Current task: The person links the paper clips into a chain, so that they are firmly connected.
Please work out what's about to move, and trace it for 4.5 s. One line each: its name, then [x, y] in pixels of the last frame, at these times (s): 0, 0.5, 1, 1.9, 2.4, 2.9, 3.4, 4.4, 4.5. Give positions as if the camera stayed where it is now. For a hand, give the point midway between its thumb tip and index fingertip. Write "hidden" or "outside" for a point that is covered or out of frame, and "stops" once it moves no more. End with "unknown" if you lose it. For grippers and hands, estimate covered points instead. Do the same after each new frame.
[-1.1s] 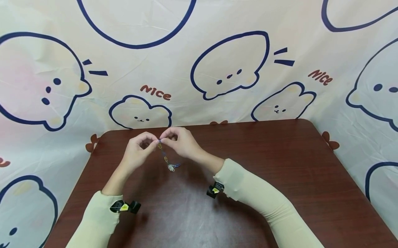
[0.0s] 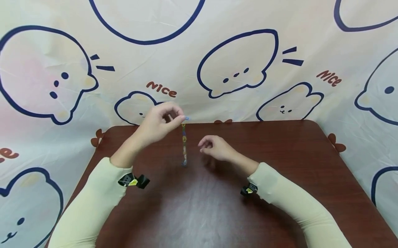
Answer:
colorful paper clip chain: [185, 142] [202, 151] [185, 166] [186, 167] [186, 167] [187, 167] [189, 167] [195, 166] [196, 166]
left hand: [180, 119] [188, 124] [177, 147] stops
right hand: [196, 149] [213, 145] [207, 159] [202, 170] [203, 171] [205, 167] [203, 163] [205, 158] [206, 158]

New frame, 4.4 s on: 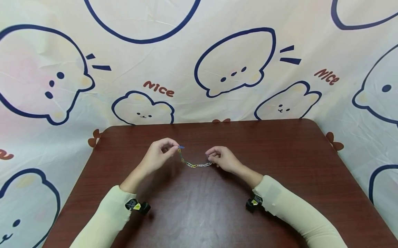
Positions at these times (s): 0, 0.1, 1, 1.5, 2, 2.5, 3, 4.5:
colorful paper clip chain: [193, 165] [194, 165] [198, 157] [203, 155] [204, 152] [206, 153] [207, 152] [218, 161]
left hand: [174, 148] [175, 148] [177, 139] [187, 137] [194, 137] [196, 137] [193, 136] [211, 145]
right hand: [203, 158] [204, 158] [208, 144] [206, 139] [200, 138] [202, 138] [204, 138] [219, 145]

